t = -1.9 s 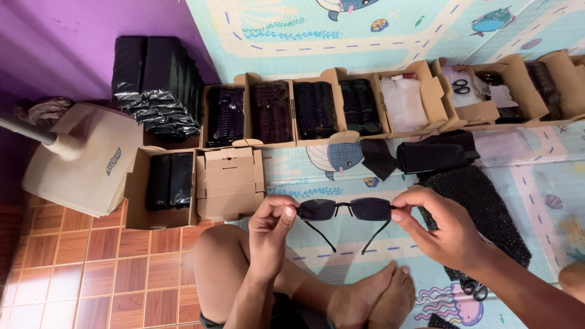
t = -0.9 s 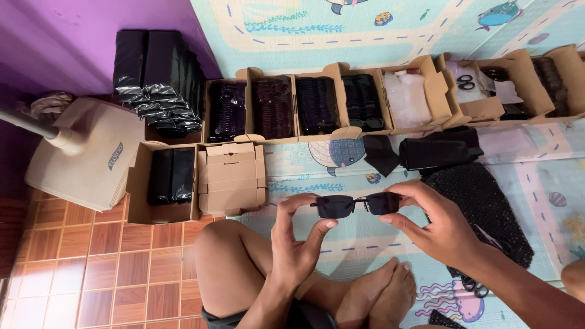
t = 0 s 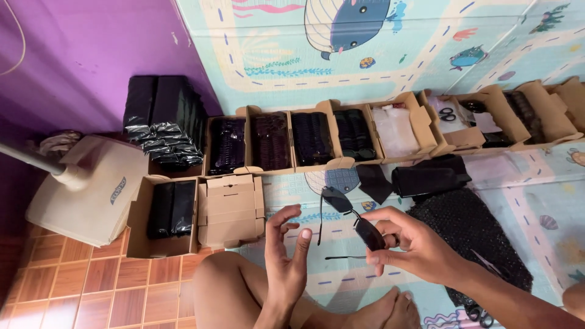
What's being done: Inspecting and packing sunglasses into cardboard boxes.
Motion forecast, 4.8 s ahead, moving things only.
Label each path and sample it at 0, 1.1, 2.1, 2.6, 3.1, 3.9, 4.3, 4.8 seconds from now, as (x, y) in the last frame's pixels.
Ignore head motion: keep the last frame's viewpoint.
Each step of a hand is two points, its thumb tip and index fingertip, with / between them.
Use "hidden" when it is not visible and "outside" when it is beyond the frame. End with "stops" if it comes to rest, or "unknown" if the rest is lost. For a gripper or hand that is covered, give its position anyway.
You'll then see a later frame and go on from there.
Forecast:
black rimless sunglasses: (353, 217) (353, 209) (357, 206) (370, 215) (373, 228) (358, 227) (340, 235) (339, 227)
left hand: (304, 231)/(297, 212) (365, 266)/(342, 220) (371, 269)/(345, 217) (357, 255)/(356, 221) (353, 262)/(357, 228) (318, 240)/(315, 228) (299, 230)/(298, 218) (298, 236)/(296, 227)
right hand: (369, 257)/(359, 222) (368, 252)/(359, 212) (370, 250)/(368, 233) (362, 261)/(380, 219) (380, 236)/(387, 192) (404, 231)/(398, 213) (385, 256)/(382, 229) (393, 236)/(384, 224)

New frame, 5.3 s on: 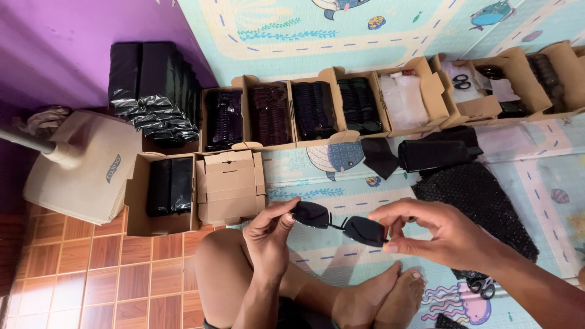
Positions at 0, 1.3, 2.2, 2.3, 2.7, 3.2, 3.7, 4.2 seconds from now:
black rimless sunglasses: (337, 223) (351, 207) (373, 221) (372, 242) (364, 243) (358, 243) (360, 236) (372, 247)
left hand: (294, 214)/(294, 201) (312, 235)/(308, 215) (349, 262)/(356, 220) (345, 259)/(360, 242) (365, 250)/(372, 260) (356, 238)/(363, 255) (356, 230)/(372, 245) (371, 243)/(384, 257)
right hand: (387, 249)/(370, 218) (401, 200)/(389, 183) (402, 206)/(393, 185) (399, 219)/(386, 201) (385, 218)/(369, 221) (387, 222)/(373, 213) (374, 203)/(363, 203) (370, 209)/(357, 220)

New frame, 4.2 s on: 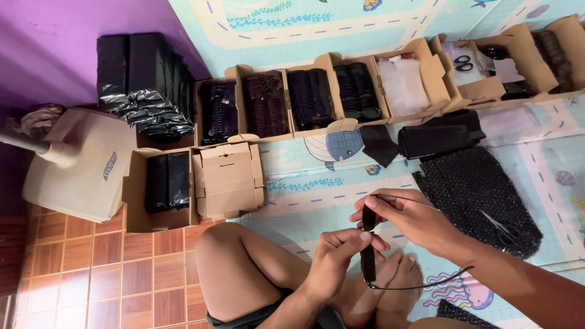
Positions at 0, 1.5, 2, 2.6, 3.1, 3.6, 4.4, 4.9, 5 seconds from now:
black rimless sunglasses: (370, 238) (376, 207) (376, 204) (355, 215) (355, 215) (362, 205) stops
left hand: (369, 234)/(382, 248) (359, 236)/(380, 249) (355, 230)/(372, 248) (335, 210)/(351, 220) (341, 206)/(355, 229) (340, 217)/(334, 189) (338, 217)/(337, 204) (352, 220)/(331, 210) (344, 218)/(334, 207)
right hand: (367, 199)/(355, 211) (394, 185)/(378, 181) (381, 192)/(375, 190) (366, 229)/(359, 211) (366, 230)/(362, 217) (383, 199)/(371, 201) (386, 194)/(374, 199) (374, 205)/(368, 205) (379, 197)/(371, 199)

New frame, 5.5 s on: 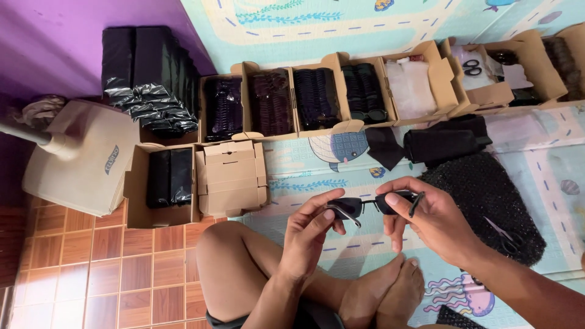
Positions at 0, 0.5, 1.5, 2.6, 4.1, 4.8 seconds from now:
black rimless sunglasses: (369, 205) (359, 214) (371, 232) (359, 235) (356, 198) (356, 203)
left hand: (332, 213)/(340, 193) (334, 208)/(336, 212) (370, 231)/(383, 242) (354, 230)/(367, 249) (338, 212)/(326, 191) (330, 212)/(318, 216)
right hand: (389, 197)/(376, 196) (375, 214)/(362, 214) (362, 217)/(364, 209) (388, 219)/(361, 205) (383, 208)/(372, 194) (387, 202)/(369, 192)

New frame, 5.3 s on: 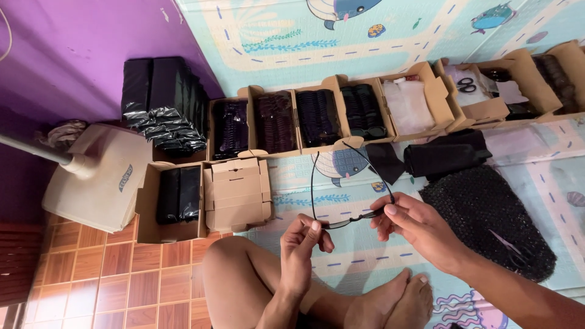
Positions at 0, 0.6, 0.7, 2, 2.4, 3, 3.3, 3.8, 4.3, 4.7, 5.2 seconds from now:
black rimless sunglasses: (355, 218) (359, 220) (371, 227) (383, 219) (383, 217) (380, 214) (375, 210) (370, 216) (373, 218) (365, 216) (368, 222)
left hand: (319, 222)/(325, 232) (330, 230)/(332, 241) (349, 239)/(345, 251) (370, 257)/(367, 244) (357, 248)/(346, 257) (349, 238)/(343, 250) (345, 233)/(343, 228) (356, 241)/(352, 247) (361, 244)/(358, 248) (351, 235)/(351, 240) (358, 239)/(353, 248)
right hand: (388, 208)/(373, 212) (391, 201)/(376, 207) (386, 208)/(372, 199) (375, 224)/(378, 216) (380, 225)/(381, 212) (380, 219)/(383, 213) (378, 219)/(377, 213) (371, 223)/(373, 226) (372, 222)/(373, 224) (370, 221)/(363, 226) (372, 224)/(364, 228)

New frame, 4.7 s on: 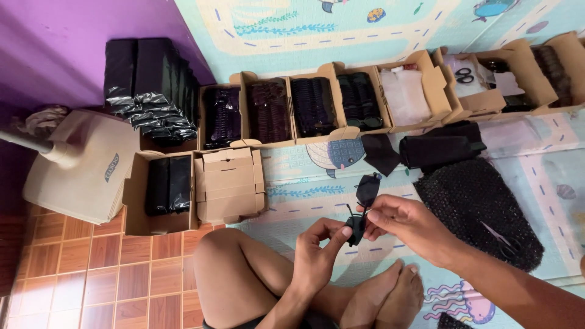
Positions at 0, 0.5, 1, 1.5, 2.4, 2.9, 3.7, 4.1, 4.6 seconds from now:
black rimless sunglasses: (362, 209) (365, 215) (360, 214) (362, 214) (356, 221) (362, 229) (351, 192) (342, 191) (314, 184)
left hand: (348, 229)/(348, 234) (355, 233)/(350, 242) (353, 241)/(344, 250) (354, 242)/(346, 247) (347, 239)/(343, 245) (352, 246)/(350, 250) (349, 218)/(348, 223) (332, 209)/(337, 214) (305, 205)/(308, 204)
right hand: (367, 214)/(360, 220) (369, 218)/(361, 221) (363, 216)/(355, 220) (360, 218)/(357, 222) (359, 212)/(357, 216) (365, 206)/(372, 215) (360, 205)/(369, 227) (351, 233)/(350, 225) (358, 230)/(353, 222)

